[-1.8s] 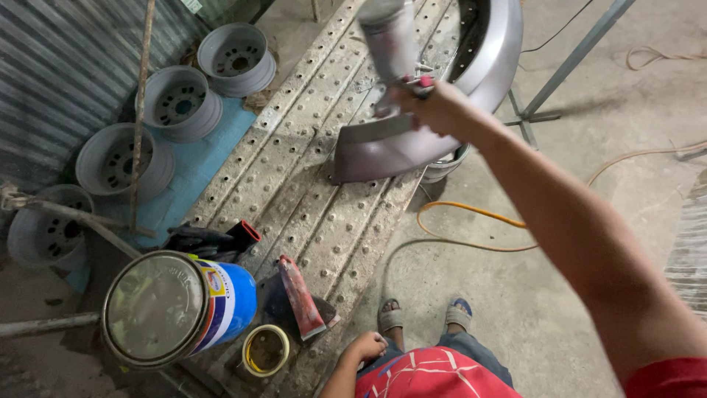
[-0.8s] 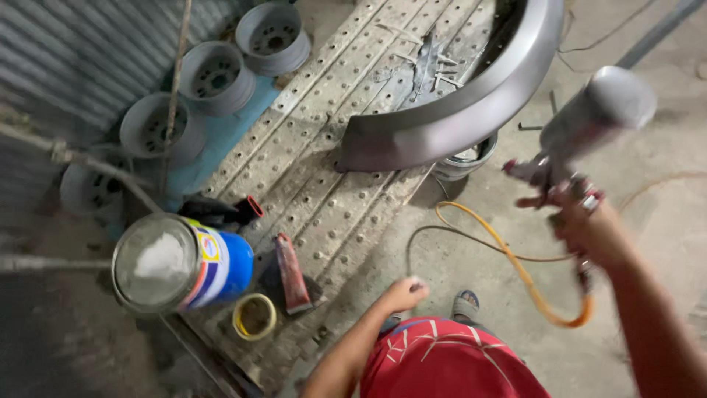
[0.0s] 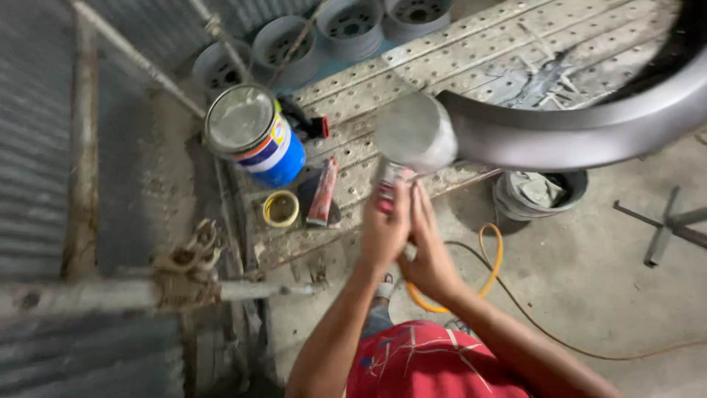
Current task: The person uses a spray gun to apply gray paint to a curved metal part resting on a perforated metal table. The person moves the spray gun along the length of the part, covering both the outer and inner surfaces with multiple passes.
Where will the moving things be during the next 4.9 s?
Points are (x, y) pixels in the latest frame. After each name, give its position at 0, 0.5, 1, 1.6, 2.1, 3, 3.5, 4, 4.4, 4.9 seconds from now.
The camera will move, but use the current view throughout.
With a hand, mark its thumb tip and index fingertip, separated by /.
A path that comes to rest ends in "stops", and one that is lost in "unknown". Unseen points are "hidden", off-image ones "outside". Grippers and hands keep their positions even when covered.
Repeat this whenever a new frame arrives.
silver spray gun with paint cup: (402, 164) (365, 121) (371, 140) (366, 144) (363, 193) (445, 154) (462, 165) (424, 153) (416, 157) (485, 157)
orange air hose: (486, 285) (394, 300) (408, 308) (408, 312) (428, 289) (449, 255) (481, 260) (475, 198) (485, 232) (466, 202)
left hand: (402, 184)/(404, 173) (354, 122)/(364, 137) (362, 143)/(371, 156) (356, 143)/(367, 159) (366, 207)/(355, 197) (448, 235)/(454, 237) (475, 242)/(482, 244) (452, 220)/(458, 218) (457, 221)/(463, 217) (525, 221)/(528, 217)
right hand: (397, 256)/(420, 199) (490, 325)/(489, 320) (517, 320)/(517, 322) (520, 333)/(524, 332) (439, 286)/(436, 251) (428, 177)/(429, 188) (453, 189)/(446, 197) (421, 177)/(423, 193) (420, 181)/(413, 189) (488, 181)/(492, 192)

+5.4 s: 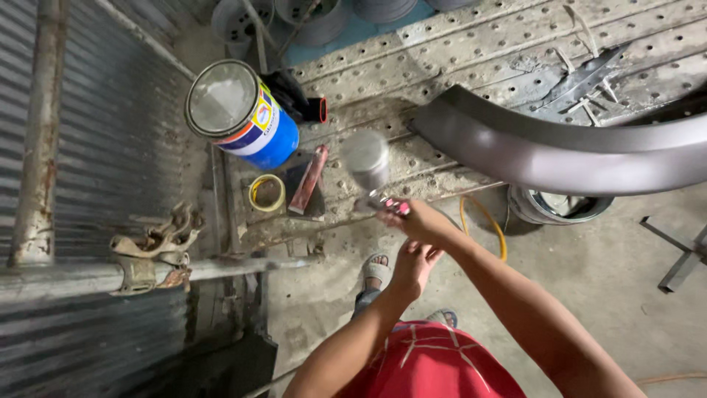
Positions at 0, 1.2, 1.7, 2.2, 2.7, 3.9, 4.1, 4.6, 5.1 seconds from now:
silver spray gun with paint cup: (376, 188) (405, 120) (386, 109) (376, 100) (350, 75) (417, 38) (394, 63) (422, 120) (619, 256)
orange air hose: (497, 232) (474, 210) (446, 203) (432, 194) (406, 214) (363, 248) (347, 253) (421, 316) (547, 381)
left hand: (435, 246)/(439, 237) (415, 203)/(424, 199) (388, 204)/(395, 204) (358, 160)/(348, 129) (347, 85)/(358, 88) (403, 28)/(412, 53) (379, 57)/(386, 73) (417, 133)/(422, 129) (573, 320)/(570, 280)
right hand: (390, 218)/(388, 213) (397, 152)/(397, 150) (366, 137)/(379, 133) (353, 135)/(374, 111) (358, 226)/(367, 215) (422, 319)/(422, 312) (418, 320)/(421, 316) (444, 299)/(461, 270) (555, 282)/(562, 269)

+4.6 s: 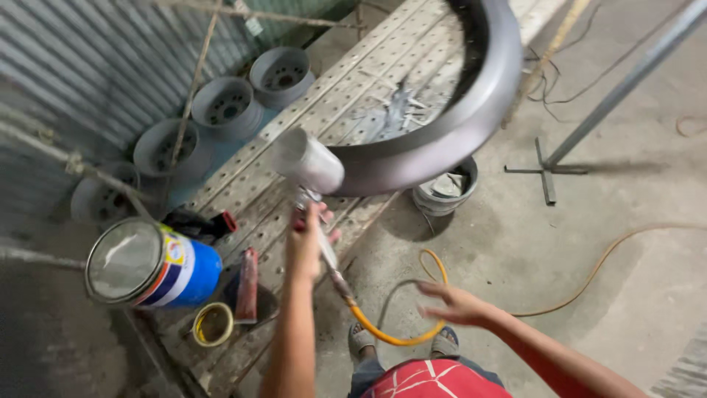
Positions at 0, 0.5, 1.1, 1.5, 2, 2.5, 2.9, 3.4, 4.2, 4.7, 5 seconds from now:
silver spray gun with paint cup: (309, 193) (492, 198) (550, 180) (463, 158) (370, 104) (453, 73) (477, 79) (533, 66) (522, 119) (547, 105) (519, 121)
orange air hose: (414, 341) (528, 316) (538, 239) (437, 199) (418, 168) (476, 160) (495, 159) (520, 178) (535, 173) (527, 130) (504, 151)
left hand: (312, 205)/(314, 200) (501, 258)/(480, 233) (561, 270)/(566, 271) (512, 246)/(512, 247) (417, 286)/(421, 288) (389, 289)/(391, 292) (386, 286)/(388, 287) (379, 290)/(380, 290) (382, 285)/(382, 288) (394, 285)/(392, 286) (398, 289)/(394, 291)
right hand: (424, 314)/(418, 282) (476, 242)/(473, 230) (545, 209)/(536, 219) (463, 190)/(468, 189) (368, 123)/(388, 149) (448, 87)/(453, 112) (473, 98)/(479, 122) (531, 83)/(530, 101) (531, 141)/(530, 153) (547, 127)/(546, 134) (537, 145)/(526, 146)

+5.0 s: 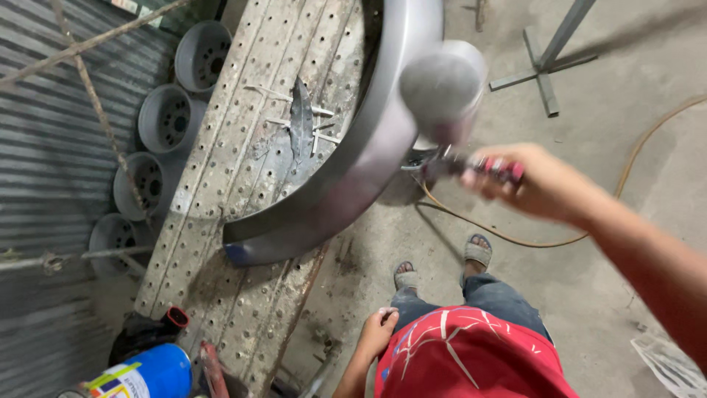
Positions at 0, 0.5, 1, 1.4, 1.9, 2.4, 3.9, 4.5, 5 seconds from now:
silver spray gun with paint cup: (446, 144) (540, 77) (449, 197) (571, 76) (472, 197) (564, 5) outside outside outside
orange air hose: (433, 199) (554, 174) (484, 196) (564, 173) (548, 186) (601, 115) (598, 4) outside outside
left hand: (395, 314)/(395, 311) (399, 314)/(398, 311) (405, 310)/(403, 307) (404, 309)/(403, 307) (420, 287)/(417, 285) (481, 233)/(482, 227) (480, 245)/(477, 245) (466, 240)/(472, 240) (468, 238)/(469, 239)
right hand: (478, 180)/(466, 178) (536, 110)/(549, 133) (467, 231)/(473, 231) (562, 110)/(555, 123) (495, 224)/(501, 228) (558, 38)/(567, 67) outside outside outside

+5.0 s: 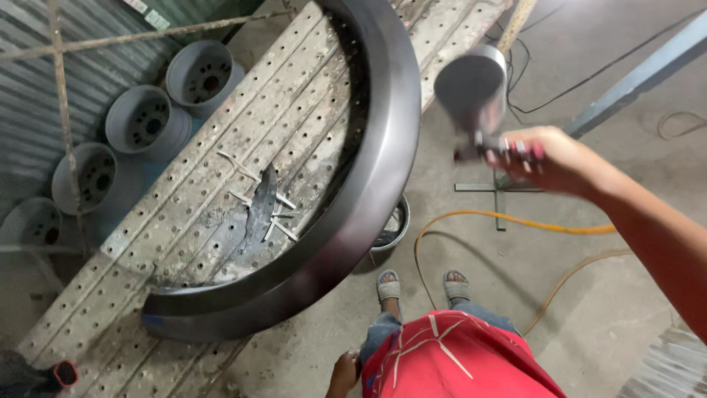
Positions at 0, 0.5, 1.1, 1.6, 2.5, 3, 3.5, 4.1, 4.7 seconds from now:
silver spray gun with paint cup: (479, 130) (490, 77) (502, 120) (493, 140) (478, 221) (473, 99) (448, 37) (530, 195) outside
orange air hose: (530, 223) (538, 192) (546, 202) (485, 177) (544, 193) (549, 167) (516, 165) (482, 232) (675, 248)
left hand: (365, 349)/(367, 348) (354, 356)/(358, 356) (362, 352)/(365, 351) (366, 361)/(368, 359) (378, 357)/(378, 351) (372, 361)/(376, 354) (369, 358)/(373, 349) (391, 288)/(391, 284) (611, 273)/(595, 266)
right hand: (505, 145)/(488, 153) (493, 108)/(493, 111) (513, 151)/(517, 160) (504, 165)/(508, 162) (502, 240)/(497, 233) (491, 128)/(503, 133) (445, 68)/(460, 74) (536, 220)/(523, 212) outside

